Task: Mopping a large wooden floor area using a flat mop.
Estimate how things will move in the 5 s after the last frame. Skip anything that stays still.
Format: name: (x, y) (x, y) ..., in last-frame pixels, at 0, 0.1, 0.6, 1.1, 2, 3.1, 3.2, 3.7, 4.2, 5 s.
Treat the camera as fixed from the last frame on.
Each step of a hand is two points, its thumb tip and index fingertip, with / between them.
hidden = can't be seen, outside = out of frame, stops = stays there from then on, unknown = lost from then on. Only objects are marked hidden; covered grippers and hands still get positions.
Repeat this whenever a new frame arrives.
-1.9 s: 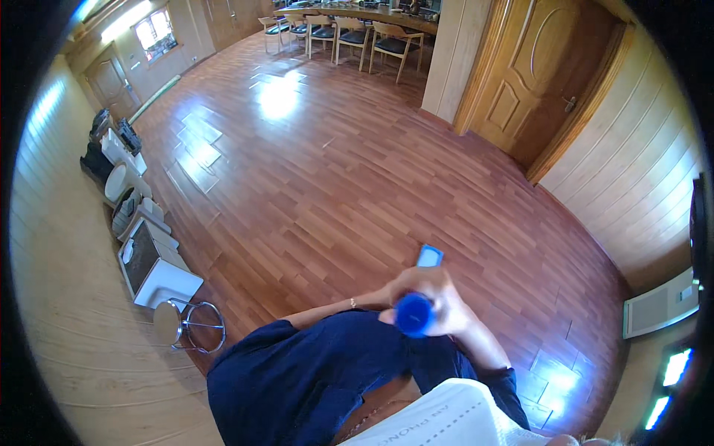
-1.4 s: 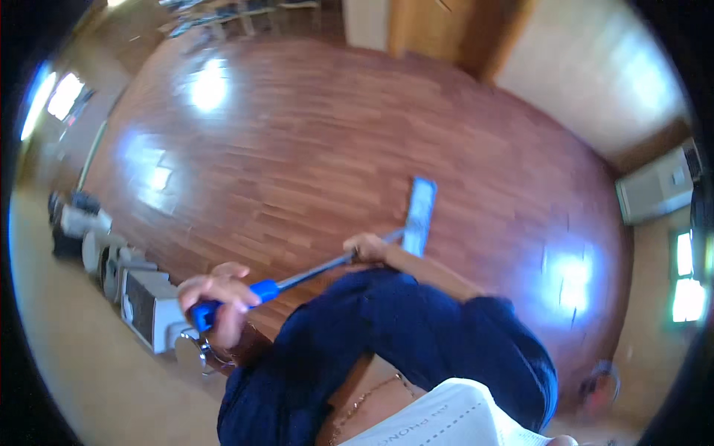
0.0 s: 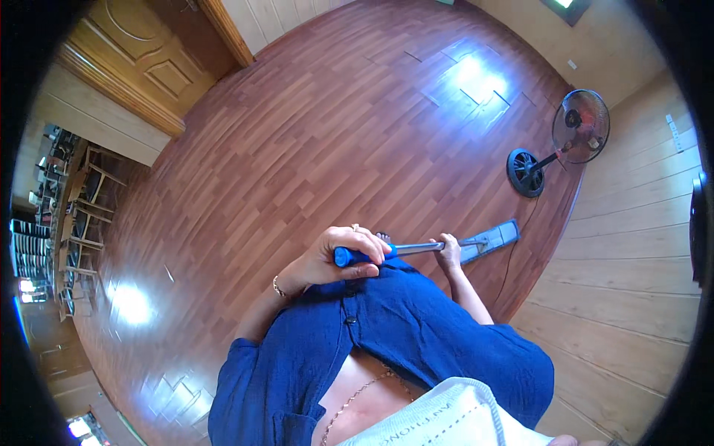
blue flat mop with metal handle: (430, 248) (433, 244) (435, 184) (334, 179) (284, 136) (327, 76) (303, 86) (255, 183) (260, 194) (317, 75)
left hand: (379, 273)/(379, 264) (387, 263)/(384, 256) (414, 226)/(410, 213) (386, 254)/(358, 244) (231, 165)/(220, 161) (313, 70)/(304, 63) (298, 70)/(288, 67) (299, 111)/(256, 112) (306, 118)/(251, 114) (322, 60)/(315, 57)
right hand: (429, 240)/(439, 244) (431, 239)/(440, 243) (424, 188)/(431, 188) (326, 206)/(334, 196) (304, 165)/(303, 162) (334, 100)/(337, 98) (321, 109)/(320, 106) (288, 218)/(284, 210) (292, 220)/(286, 220) (312, 87)/(318, 88)

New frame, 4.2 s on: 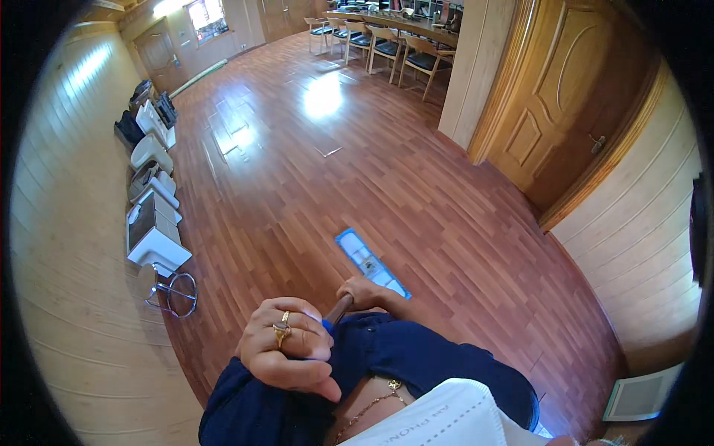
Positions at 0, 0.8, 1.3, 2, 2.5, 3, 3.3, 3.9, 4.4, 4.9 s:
blue flat mop with metal handle: (346, 301) (503, 324) (506, 354) (491, 303) (422, 299) (462, 313) (460, 303) (416, 230) (391, 217) (421, 262)
left hand: (343, 397)/(327, 368) (501, 345)/(506, 338) (499, 361)/(502, 356) (492, 347)/(487, 341) (493, 374)/(483, 369) (495, 341)/(499, 329) (476, 332)/(476, 325) (435, 260)/(426, 254) (409, 240)/(414, 239) (463, 300)/(459, 295)
right hand: (345, 310)/(346, 303) (501, 309)/(500, 317) (498, 353)/(500, 353) (460, 302)/(469, 303) (420, 262)/(417, 258) (559, 399)/(557, 358) (559, 399)/(556, 383) (456, 287)/(465, 285) (460, 269)/(468, 253) (597, 329)/(584, 286)

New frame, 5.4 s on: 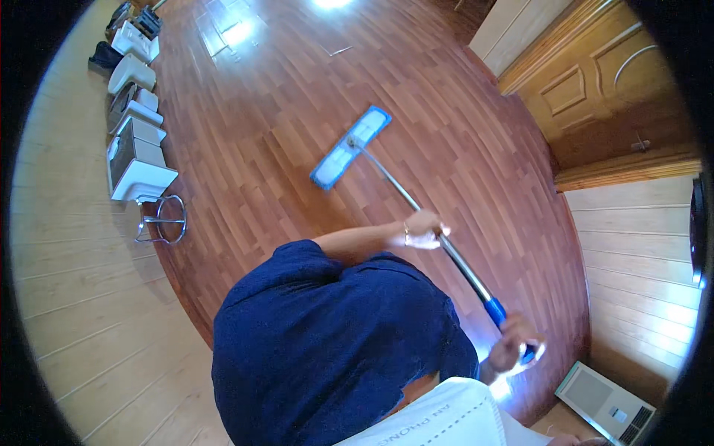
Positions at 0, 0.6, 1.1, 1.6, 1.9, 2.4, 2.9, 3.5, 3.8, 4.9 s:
blue flat mop with metal handle: (414, 205) (319, 136) (273, 170) (316, 207) (381, 256) (421, 363) (374, 378) (277, 314) (240, 281) (215, 322)
left hand: (440, 237)/(431, 235) (348, 157)/(341, 155) (308, 177)/(301, 179) (353, 218)/(347, 219) (397, 271)/(399, 265) (416, 373)/(415, 365) (383, 401)/(387, 395) (341, 317)/(330, 312) (306, 277)/(293, 275) (264, 302)/(254, 305)
right hand: (517, 340)/(520, 336) (374, 222)/(370, 205) (351, 245)/(345, 238) (400, 325)/(399, 318) (408, 406)/(422, 395) outside outside outside (259, 418)/(263, 418) (269, 423)/(268, 423)

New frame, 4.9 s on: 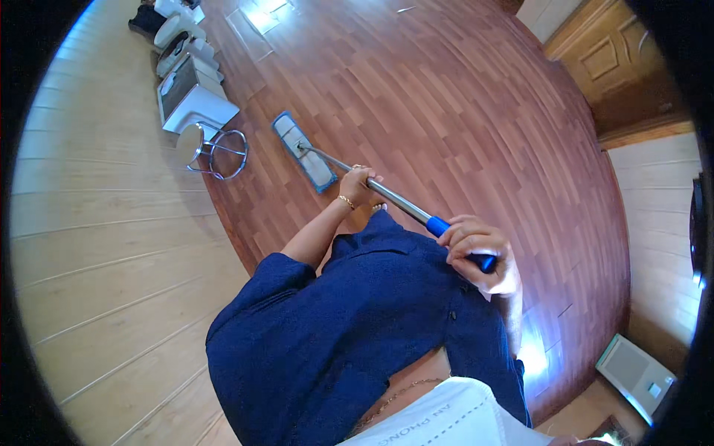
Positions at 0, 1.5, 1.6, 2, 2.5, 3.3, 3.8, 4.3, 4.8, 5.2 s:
blue flat mop with metal handle: (346, 168) (436, 295) (414, 294) (316, 279) (250, 301) (250, 292) (272, 314) (267, 295) (310, 300) (415, 340)
left hand: (382, 179)/(368, 184) (470, 321)/(468, 315) (458, 314)/(454, 308) (393, 277)/(379, 276) (314, 278)/(308, 281) (315, 263)/(310, 263) (316, 289)/(308, 263) (236, 412)/(208, 403) (198, 400)/(189, 386) (303, 424)/(307, 415)
right hand: (451, 265)/(455, 260) outside outside outside (321, 432)/(320, 412) (288, 427)/(292, 425) (264, 405)/(257, 392) (296, 258)/(297, 254) (328, 267)/(329, 265) (412, 302)/(413, 298)

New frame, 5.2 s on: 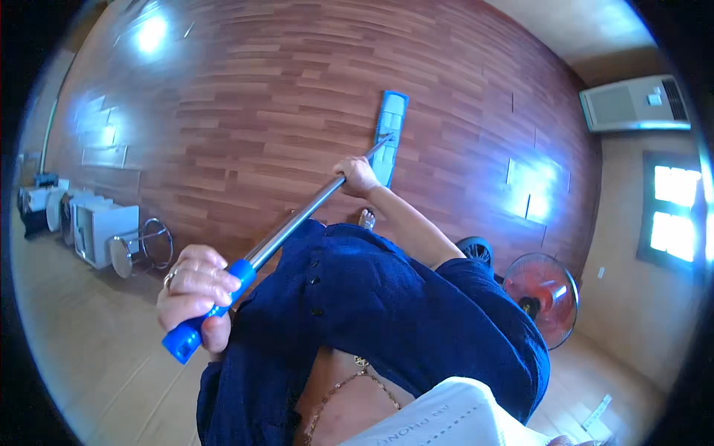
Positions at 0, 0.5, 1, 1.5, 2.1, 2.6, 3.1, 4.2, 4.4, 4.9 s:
blue flat mop with metal handle: (337, 182) (443, 211) (453, 217) (362, 192) (233, 209) (317, 125) (432, 112) (321, 71) (244, 143) (210, 244)
left hand: (217, 332)/(205, 308) (407, 260)/(401, 247) (438, 292)/(442, 280) (390, 351)/(372, 344) (236, 396)/(202, 380) (233, 234)/(218, 204) (383, 113)/(385, 102) (334, 113)/(300, 88) (282, 294)/(214, 255) (248, 437)/(186, 415)
right hand: (340, 183)/(338, 180) (422, 205)/(431, 204) (438, 196)/(445, 199) (347, 177)/(354, 172) (259, 196)/(262, 193) (329, 137)/(330, 131) (425, 128)/(431, 127) (313, 109)/(330, 96) (264, 181)/(267, 163) (247, 246)/(245, 240)

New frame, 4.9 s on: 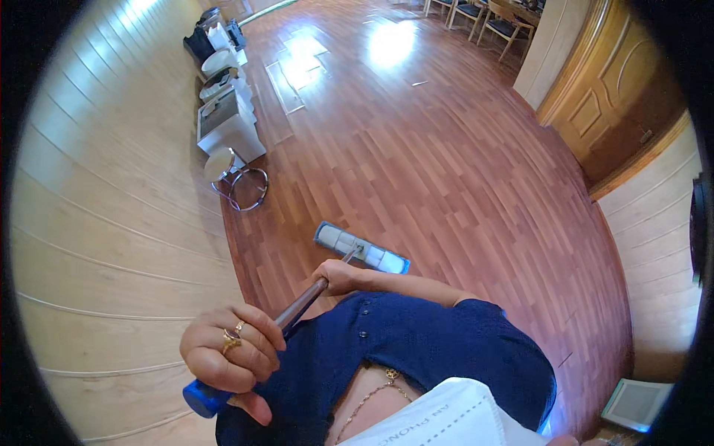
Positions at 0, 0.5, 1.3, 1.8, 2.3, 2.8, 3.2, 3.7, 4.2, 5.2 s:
blue flat mop with metal handle: (320, 285) (407, 232) (473, 253) (510, 239) (469, 194) (389, 138) (388, 123) (462, 158) (512, 241) (447, 134)
left hand: (270, 420)/(253, 383) (400, 317)/(387, 296) (521, 338)/(522, 325) (539, 274)/(539, 263) (489, 231)/(488, 225) (399, 163)/(401, 159) (395, 150)/(400, 147) (479, 206)/(479, 203) (503, 315)/(507, 309) (455, 173)/(454, 169)
right hand: (322, 293)/(325, 288) (388, 234)/(397, 233) (454, 249)/(453, 251) (593, 316)/(593, 276) (572, 252)/(570, 251) (427, 170)/(430, 161) (421, 156)/(425, 148) (532, 227)/(540, 221) (546, 366)/(562, 358) (481, 181)/(486, 171)

